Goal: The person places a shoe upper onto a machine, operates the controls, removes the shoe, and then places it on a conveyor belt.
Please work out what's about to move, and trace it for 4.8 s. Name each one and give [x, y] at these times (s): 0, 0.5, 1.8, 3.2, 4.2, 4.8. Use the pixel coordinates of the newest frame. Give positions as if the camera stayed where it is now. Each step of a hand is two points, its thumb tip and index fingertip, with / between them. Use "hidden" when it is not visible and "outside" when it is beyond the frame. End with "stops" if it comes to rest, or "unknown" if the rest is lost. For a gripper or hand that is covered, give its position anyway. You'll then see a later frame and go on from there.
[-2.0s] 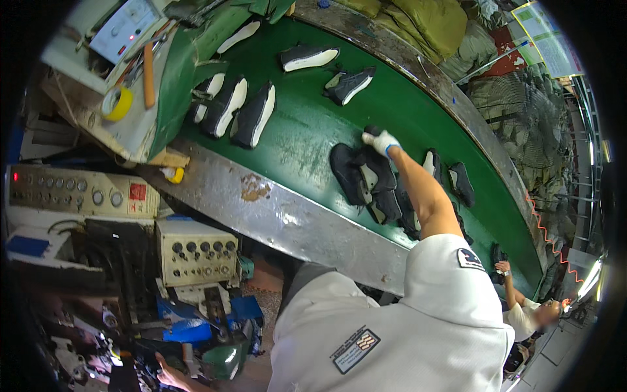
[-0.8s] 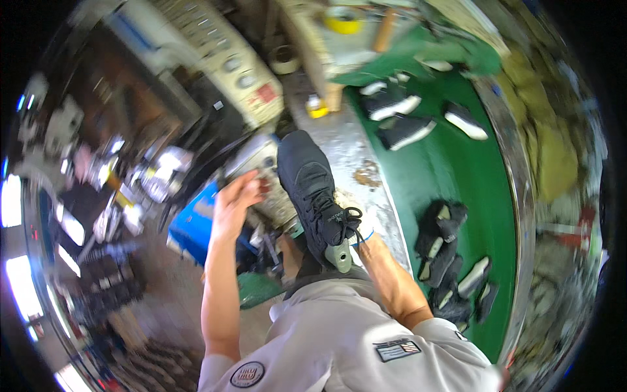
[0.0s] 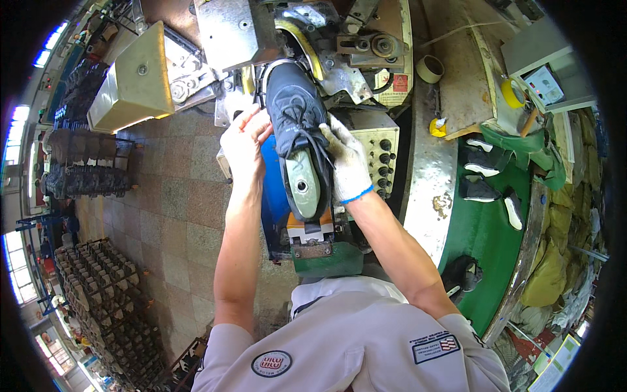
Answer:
black shoe upper on a last: [297, 137] [291, 131] [292, 148] [220, 114] hidden hidden
black shoe upper on a last: [479, 190] [479, 190] [479, 190] [479, 190] [370, 189] [293, 138]
black shoe upper on a last: hidden hidden [263, 235] [465, 283] stops
left hand: [265, 117]/[259, 105] [266, 121]/[289, 125] [261, 252]/[258, 240] [250, 139]/[225, 159] [368, 156]/[366, 157] [261, 133]/[249, 119]
right hand: [324, 128]/[319, 114] [313, 123]/[311, 117] [419, 208]/[406, 195] [496, 245]/[495, 252] [415, 191]/[397, 180] [320, 125]/[311, 117]

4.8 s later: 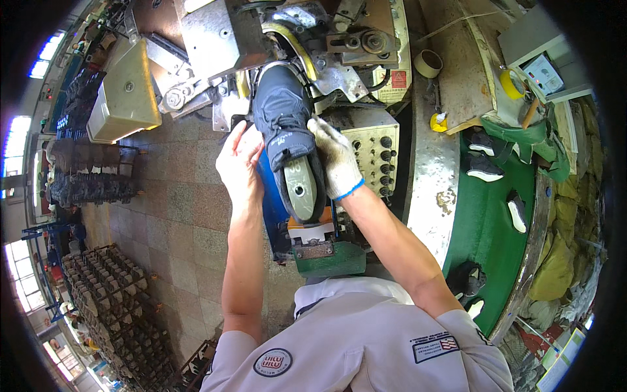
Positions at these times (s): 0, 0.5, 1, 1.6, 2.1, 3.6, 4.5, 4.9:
black shoe upper on a last: hidden hidden hidden hidden [284, 228] [465, 265] stops
black shoe upper on a last: [516, 211] [516, 211] [516, 211] [516, 211] [516, 211] [514, 221] [443, 205] [351, 187]
left hand: [257, 137]/[244, 124] [263, 132]/[288, 130] [271, 140]/[294, 137] [306, 218]/[294, 207] [288, 243]/[267, 231] [231, 199]/[229, 200] [400, 162]/[392, 153] [321, 155]/[320, 158]
right hand: [313, 126]/[305, 119] [312, 116]/[300, 118] [314, 119]/[306, 126] [423, 189]/[409, 182] [414, 198]/[403, 186] [508, 206]/[501, 219] [459, 211]/[455, 209] [386, 177]/[365, 166]

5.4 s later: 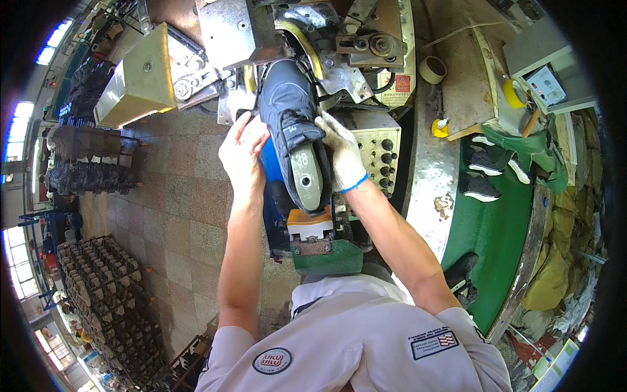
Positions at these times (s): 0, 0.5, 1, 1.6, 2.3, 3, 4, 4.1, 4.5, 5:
black shoe upper on a last: hidden hidden hidden [289, 194] [324, 222] [476, 278] stops
black shoe upper on a last: [295, 135] [294, 131] [303, 133] [323, 133] hidden hidden hidden hidden hidden hidden
black shoe upper on a last: [481, 188] [481, 188] [481, 188] [481, 188] [481, 188] [481, 188] [437, 205] [412, 195] [321, 163] [291, 128]
left hand: [259, 128]/[249, 115] [269, 125]/[292, 126] [275, 132]/[299, 127] [301, 201]/[280, 200] [276, 197]/[276, 171] [272, 132]/[260, 137] [361, 158]/[356, 149] [375, 155]/[372, 151] [286, 140]/[283, 136] [270, 126]/[279, 121]
right hand: [319, 120]/[312, 112] [317, 117]/[308, 116] [319, 118]/[310, 128] [435, 205]/[422, 198] [359, 189]/[338, 173] [476, 270]/[481, 280] [451, 209]/[436, 194] [423, 191]/[407, 181] [349, 150]/[332, 146] [314, 114]/[304, 111]

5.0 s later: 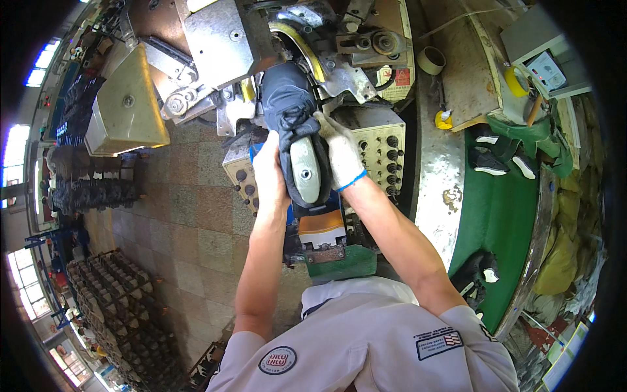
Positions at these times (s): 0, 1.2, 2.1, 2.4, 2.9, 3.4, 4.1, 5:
black shoe upper on a last: hidden hidden [258, 241] [424, 218] [465, 255] stops
black shoe upper on a last: [296, 135] [303, 133] [302, 146] [302, 146] [277, 147] hidden hidden hidden
black shoe upper on a last: [488, 162] [488, 162] [488, 162] [488, 162] [488, 162] [482, 184] [337, 183] [292, 136]
left hand: [273, 134]/[282, 127] [280, 147]/[296, 143] [264, 254]/[254, 236] [297, 199]/[288, 191] [264, 154]/[253, 154] [256, 208]/[254, 208] [295, 146]/[295, 145] [266, 132]/[294, 133]
right hand: [319, 118]/[307, 115] [337, 124]/[329, 132] [400, 215]/[376, 194] [452, 189]/[437, 188] [486, 182]/[480, 193] [480, 191]/[473, 182] [357, 165]/[347, 154] [317, 124]/[308, 123]

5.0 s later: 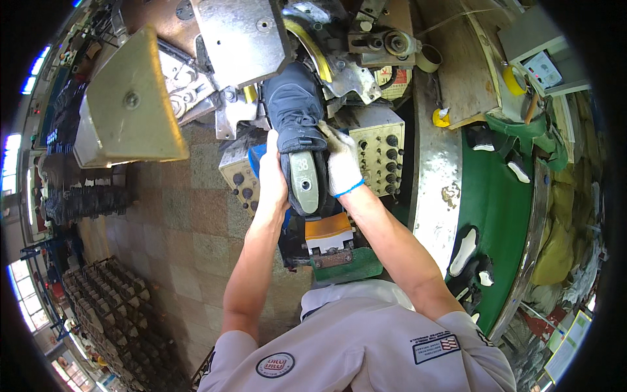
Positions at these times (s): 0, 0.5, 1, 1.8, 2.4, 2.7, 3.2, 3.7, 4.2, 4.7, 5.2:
black shoe upper on a last: hidden hidden [302, 212] [315, 211] [357, 264] [455, 244] [480, 260] [486, 255] [474, 261] [473, 262] [489, 258]
black shoe upper on a last: [299, 139] [298, 141] [296, 154] [296, 154] [296, 154] [315, 145] hidden hidden hidden hidden hidden
left hand: [267, 135]/[296, 135] [275, 144]/[300, 147] [310, 213]/[286, 205] [321, 213]/[304, 200] [333, 258]/[326, 235] [328, 158]/[281, 136] [249, 188]/[244, 186] [302, 209]/[289, 212] [289, 212]/[281, 213] [294, 214]/[286, 217] [299, 216]/[293, 220]
right hand: [320, 125]/[310, 125] [321, 128]/[313, 130] [443, 192]/[426, 181] [437, 195]/[432, 185] [377, 224]/[348, 212] [470, 222]/[458, 215] [484, 253]/[484, 256] [486, 217]/[493, 222] [479, 250]/[483, 249] [476, 251]/[478, 255] [484, 234]/[489, 238]

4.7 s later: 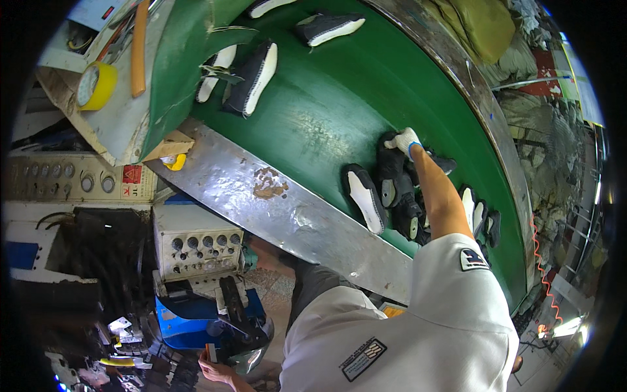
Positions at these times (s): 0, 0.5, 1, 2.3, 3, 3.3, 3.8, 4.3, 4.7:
black shoe upper on a last: hidden hidden hidden hidden hidden hidden hidden [226, 307] [226, 327]
black shoe upper on a last: [252, 78] [252, 78] [256, 78] [154, 367] [150, 363] [152, 352] [152, 349] [160, 350] [160, 350]
left hand: [199, 359]/[205, 353] [201, 359]/[207, 353] [202, 358]/[207, 352] [155, 366]/[148, 358] [149, 355]/[149, 343] [155, 348]/[152, 334] [158, 341]/[162, 327] [236, 304]/[234, 311] [236, 330]/[229, 328]
right hand: [387, 144]/[396, 137] [370, 129]/[383, 118] [246, 86]/[260, 86] [147, 350]/[144, 338] [143, 341]/[144, 338] [147, 330]/[148, 328] [146, 334]/[153, 330] [213, 296]/[216, 277] [199, 313]/[198, 293]

